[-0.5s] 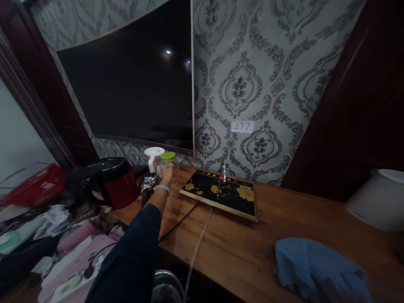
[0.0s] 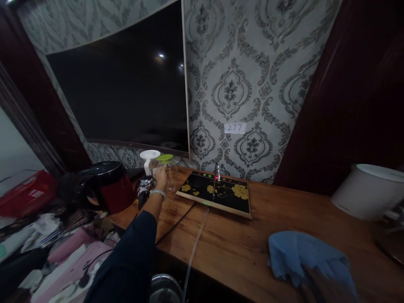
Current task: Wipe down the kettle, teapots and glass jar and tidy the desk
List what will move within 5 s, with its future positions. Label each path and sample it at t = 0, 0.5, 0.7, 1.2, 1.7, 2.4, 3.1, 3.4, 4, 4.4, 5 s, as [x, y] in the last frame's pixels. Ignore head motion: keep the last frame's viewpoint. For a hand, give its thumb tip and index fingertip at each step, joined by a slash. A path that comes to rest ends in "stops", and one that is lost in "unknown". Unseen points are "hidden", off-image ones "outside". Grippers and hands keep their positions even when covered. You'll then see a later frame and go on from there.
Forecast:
blue cleaning cloth: [308, 259] [308, 260] [314, 267] [349, 276] [347, 271] stops
clear glass jar with handle: hidden hidden [167, 210] [216, 252] [238, 254] [243, 254] [244, 250] [244, 249] [237, 251] [238, 237] [242, 235]
round green lid: hidden hidden [164, 178] [214, 209] [235, 215] [227, 206] [225, 203] [224, 202] [241, 209] [259, 202] [263, 242]

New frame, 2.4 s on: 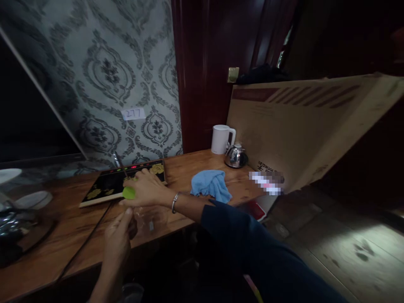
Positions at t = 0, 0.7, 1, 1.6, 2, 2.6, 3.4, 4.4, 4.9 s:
clear glass jar with handle: [148, 216] [150, 213] [150, 213] [141, 218] [141, 208] [149, 205] [149, 202] [149, 200] [142, 201]
round green lid: [133, 191] [133, 190] [132, 190] [139, 186] [154, 175] [175, 201] [180, 206] [51, 257] [56, 254]
left hand: [136, 207]/[126, 226] [136, 203]/[127, 225] [136, 202]/[129, 225] [131, 211]/[128, 228] [132, 208]/[124, 226] [137, 203]/[129, 225] [141, 197]/[140, 213] [45, 250]/[41, 253] [46, 254]/[47, 250]
right hand: [116, 208]/[124, 188] [123, 207]/[122, 188] [122, 203]/[121, 186] [132, 195]/[126, 185] [161, 162]/[156, 160] [181, 189]/[182, 184] [178, 210]/[181, 196] [137, 229]/[139, 216] [144, 210]/[144, 211]

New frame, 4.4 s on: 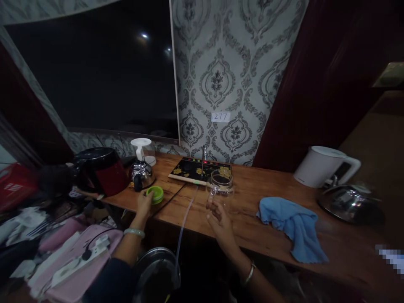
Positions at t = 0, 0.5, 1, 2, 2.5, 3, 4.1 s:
clear glass jar with handle: [220, 193] [215, 191] [209, 187] [209, 192] [207, 197] [207, 197] [210, 189]
left hand: [153, 189]/[151, 190] [151, 192]/[151, 190] [150, 193]/[151, 188] [180, 167]/[186, 162] [195, 162]/[193, 159] [196, 159]/[194, 155] [201, 184]/[203, 173]
right hand: [207, 212]/[209, 202] [217, 200]/[213, 200] [222, 186]/[219, 193] [216, 217]/[218, 204] [216, 220]/[217, 209] [216, 220]/[217, 209] [216, 217]/[217, 201]

